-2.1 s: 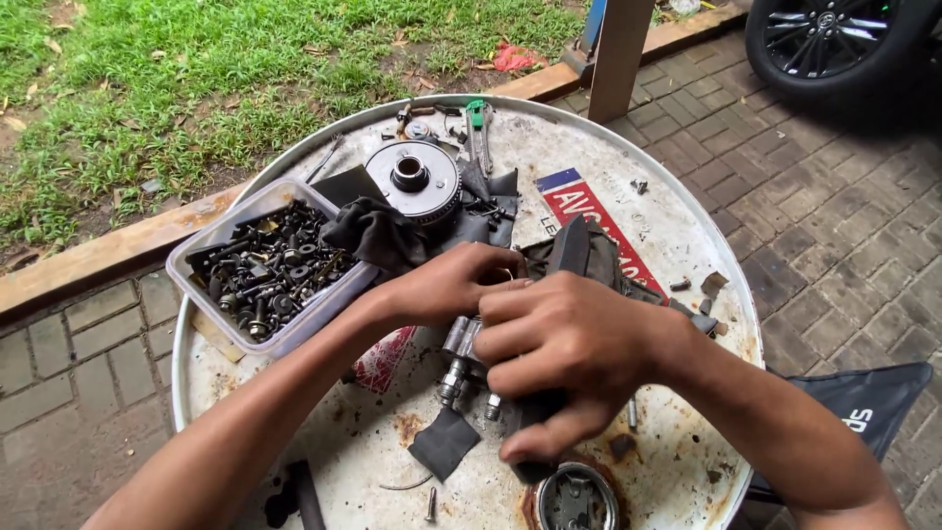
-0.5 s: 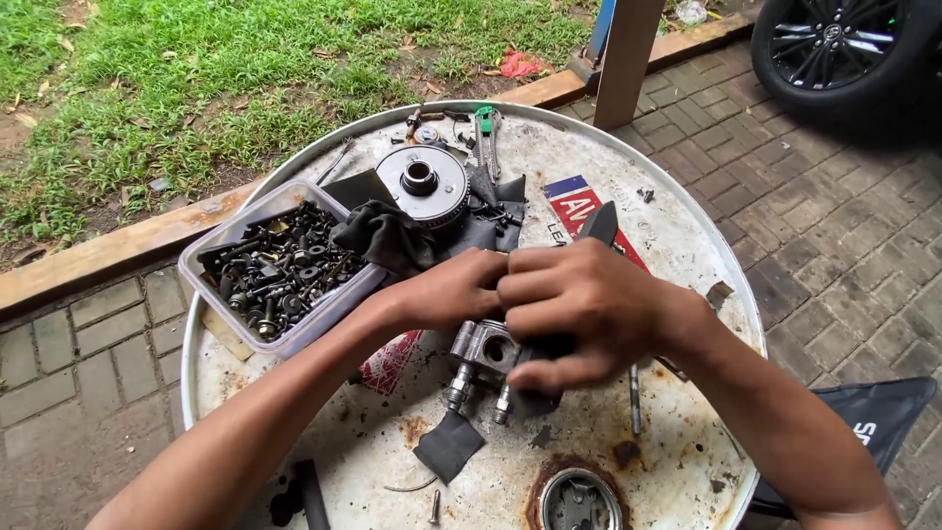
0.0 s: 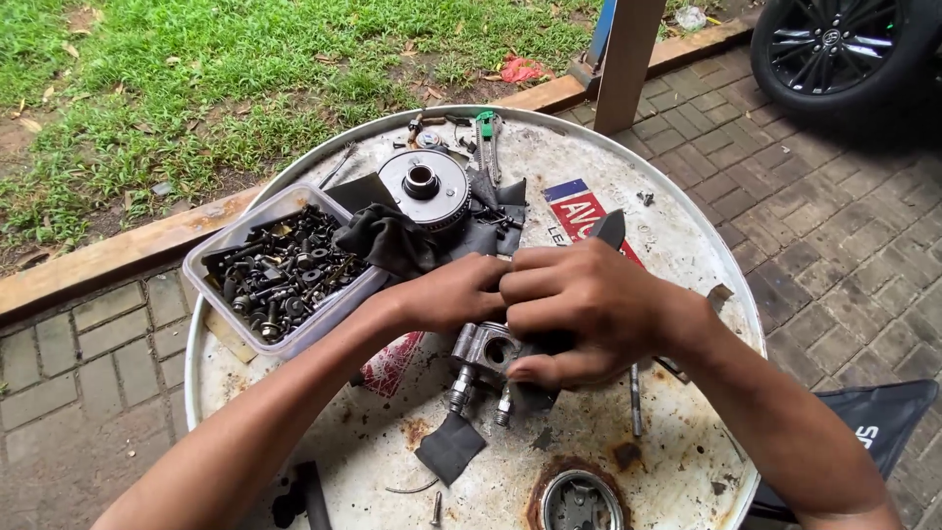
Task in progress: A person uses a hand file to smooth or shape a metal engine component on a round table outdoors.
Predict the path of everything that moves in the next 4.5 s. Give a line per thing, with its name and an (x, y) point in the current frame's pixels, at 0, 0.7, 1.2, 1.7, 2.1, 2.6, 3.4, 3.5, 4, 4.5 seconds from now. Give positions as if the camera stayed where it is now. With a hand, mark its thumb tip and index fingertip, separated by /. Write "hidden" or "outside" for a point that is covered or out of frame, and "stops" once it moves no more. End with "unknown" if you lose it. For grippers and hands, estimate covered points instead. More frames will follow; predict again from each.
dark flat hand file: (570, 309) (558, 366) (561, 365) (566, 365) (569, 342) (569, 356) (577, 299) (573, 324) stops
left hand: (513, 301)/(519, 302) (539, 296)/(513, 310) (541, 295)/(518, 309) (541, 297)/(508, 308) (520, 302)/(529, 305) (536, 305)/(538, 303) (524, 306)/(521, 305) (515, 307)/(525, 304) (531, 307)/(528, 303) (520, 304)/(528, 302)
right hand: (510, 374)/(536, 340) (498, 479)/(533, 413) (495, 478)/(534, 414) (501, 472)/(540, 409) (505, 436)/(548, 387) (509, 456)/(548, 402) (512, 356)/(541, 328) (508, 403)/(551, 367) stops

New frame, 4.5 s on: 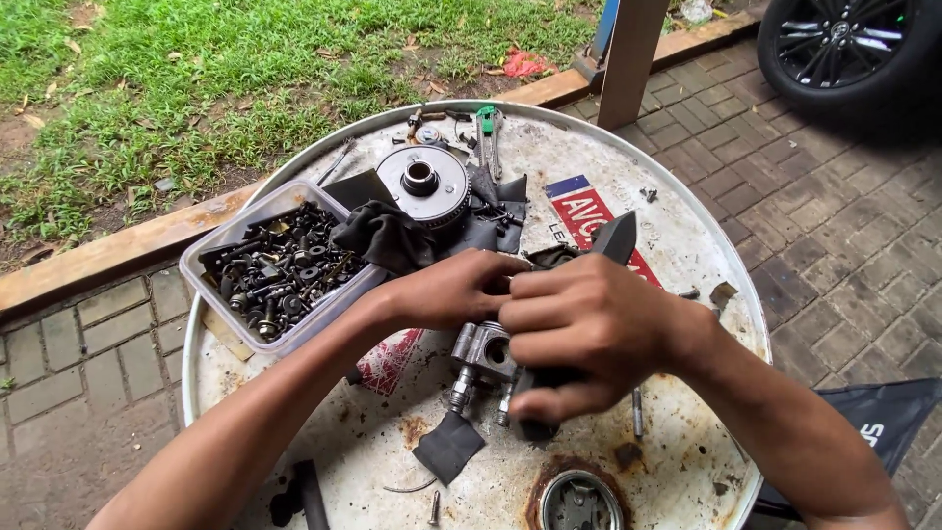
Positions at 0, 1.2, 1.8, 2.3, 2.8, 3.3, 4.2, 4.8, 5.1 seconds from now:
dark flat hand file: (578, 324) (570, 332) (594, 293) (590, 298) (601, 285) (583, 319) (584, 301) (604, 384) (576, 338)
right hand: (511, 408)/(549, 366) (501, 419)/(543, 378) (516, 344)/(494, 317) (519, 358)/(558, 332) (544, 332)/(557, 307) (521, 392)/(558, 352) (514, 362)/(560, 334) (613, 451)/(608, 410) (515, 385)/(551, 354)

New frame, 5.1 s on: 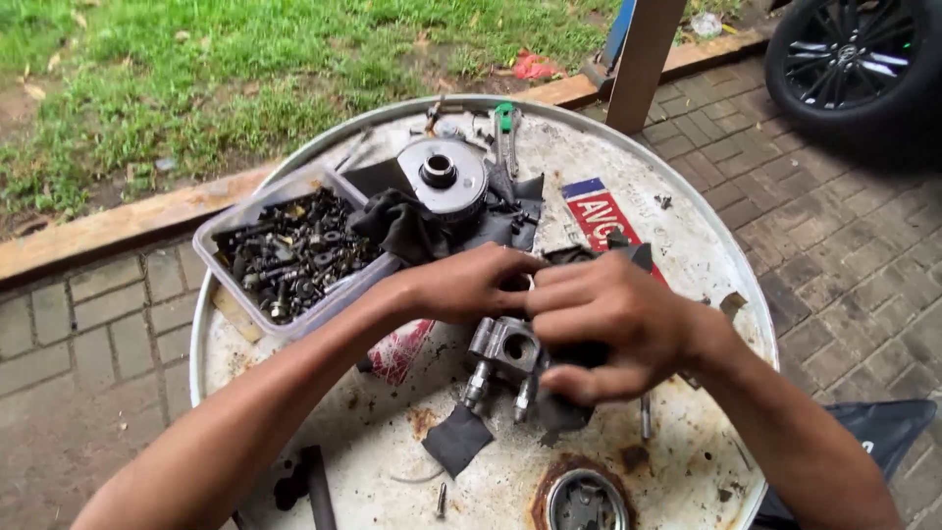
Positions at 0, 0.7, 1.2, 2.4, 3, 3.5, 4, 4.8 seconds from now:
dark flat hand file: (601, 334) (632, 277) (628, 305) (600, 375) (623, 307) (623, 376) (630, 279) (599, 418)
right hand: (539, 378)/(573, 349) (546, 321)/(595, 302) (555, 363)/(599, 329) (535, 489)/(574, 417) (553, 350)/(593, 318) (605, 488)/(617, 409) (557, 308)/(576, 287) outside/(591, 471)

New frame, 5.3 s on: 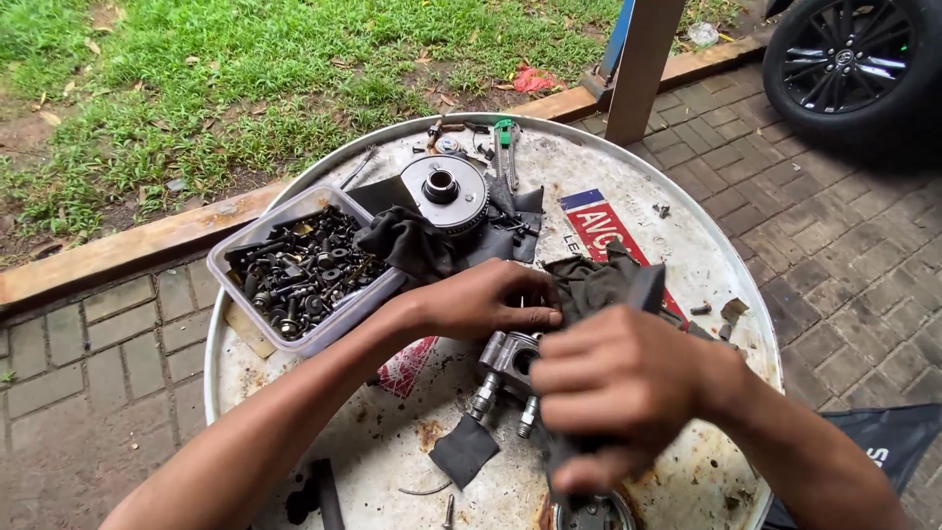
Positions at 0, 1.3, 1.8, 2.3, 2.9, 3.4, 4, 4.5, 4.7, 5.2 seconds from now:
dark flat hand file: (609, 386) (613, 341) (614, 366) (616, 323) (596, 428) (640, 274) (653, 286) (608, 427) (612, 342) (607, 381)
right hand: (557, 485)/(593, 423) (553, 405)/(569, 371) (556, 440)/(596, 389) (555, 344)/(587, 334) outside/(565, 498) (583, 291)/(570, 271) (620, 309)/(630, 287) (555, 510)/(607, 489) (572, 407)/(600, 363) (553, 457)/(543, 410)

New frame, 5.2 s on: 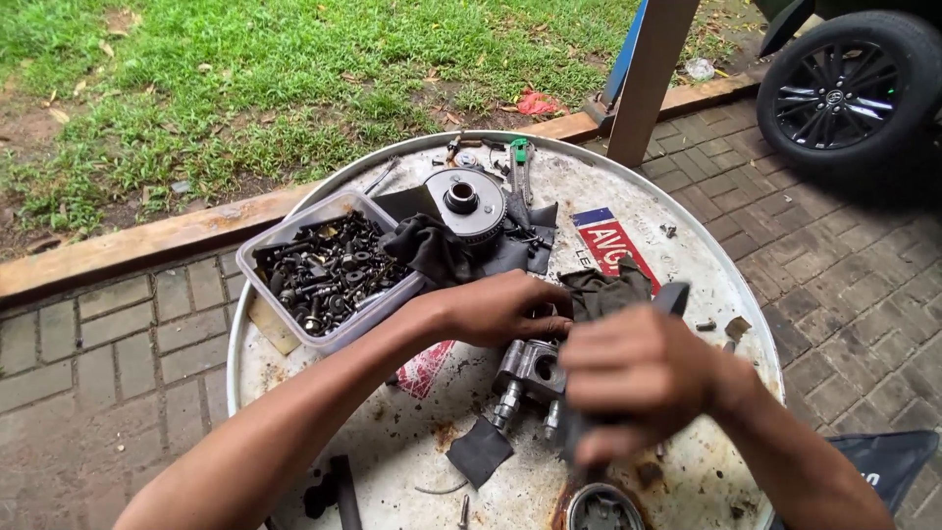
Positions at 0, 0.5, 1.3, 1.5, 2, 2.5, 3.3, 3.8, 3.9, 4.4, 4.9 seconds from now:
dark flat hand file: (626, 383) (628, 385) (629, 374) (626, 390) (637, 381) (644, 340) (646, 353) (644, 354) (642, 380) (642, 364) (636, 351)
right hand: (576, 455)/(563, 411) (582, 463)/(592, 421) (592, 443)/(612, 395) (579, 457)/(609, 411) (580, 469)/(613, 421) (586, 376)/(624, 354) (585, 404)/(619, 379) (587, 403)/(619, 375) (581, 451)/(618, 411) (594, 413)/(620, 387) (592, 390)/(594, 368)

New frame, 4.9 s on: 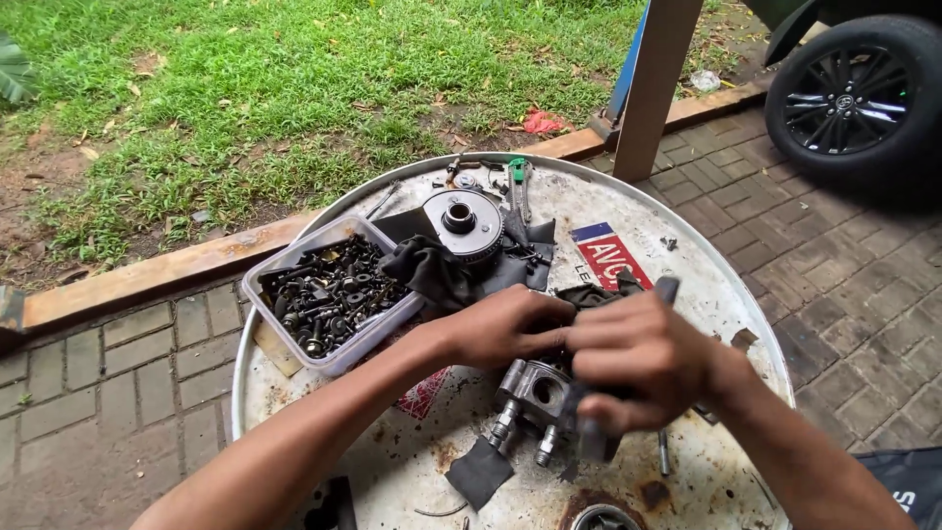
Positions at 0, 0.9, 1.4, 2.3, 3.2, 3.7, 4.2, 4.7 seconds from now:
dark flat hand file: (629, 368) (609, 315) (606, 322) (615, 318) (608, 355) (633, 359) (581, 357) (605, 323)
left hand: (579, 335)/(581, 335) (566, 333)/(547, 339) (576, 329)/(558, 315) (561, 326)/(564, 293) (573, 319)/(582, 312) (579, 336)/(566, 340) (553, 351)/(536, 346) (567, 345)/(556, 336)
right hand: (584, 408)/(588, 386) (584, 274)/(598, 298) (560, 285)/(574, 297) (581, 364)/(579, 300) (621, 391)/(574, 363) (589, 438)/(594, 367) (535, 383)/(551, 359) (557, 348)/(555, 334)

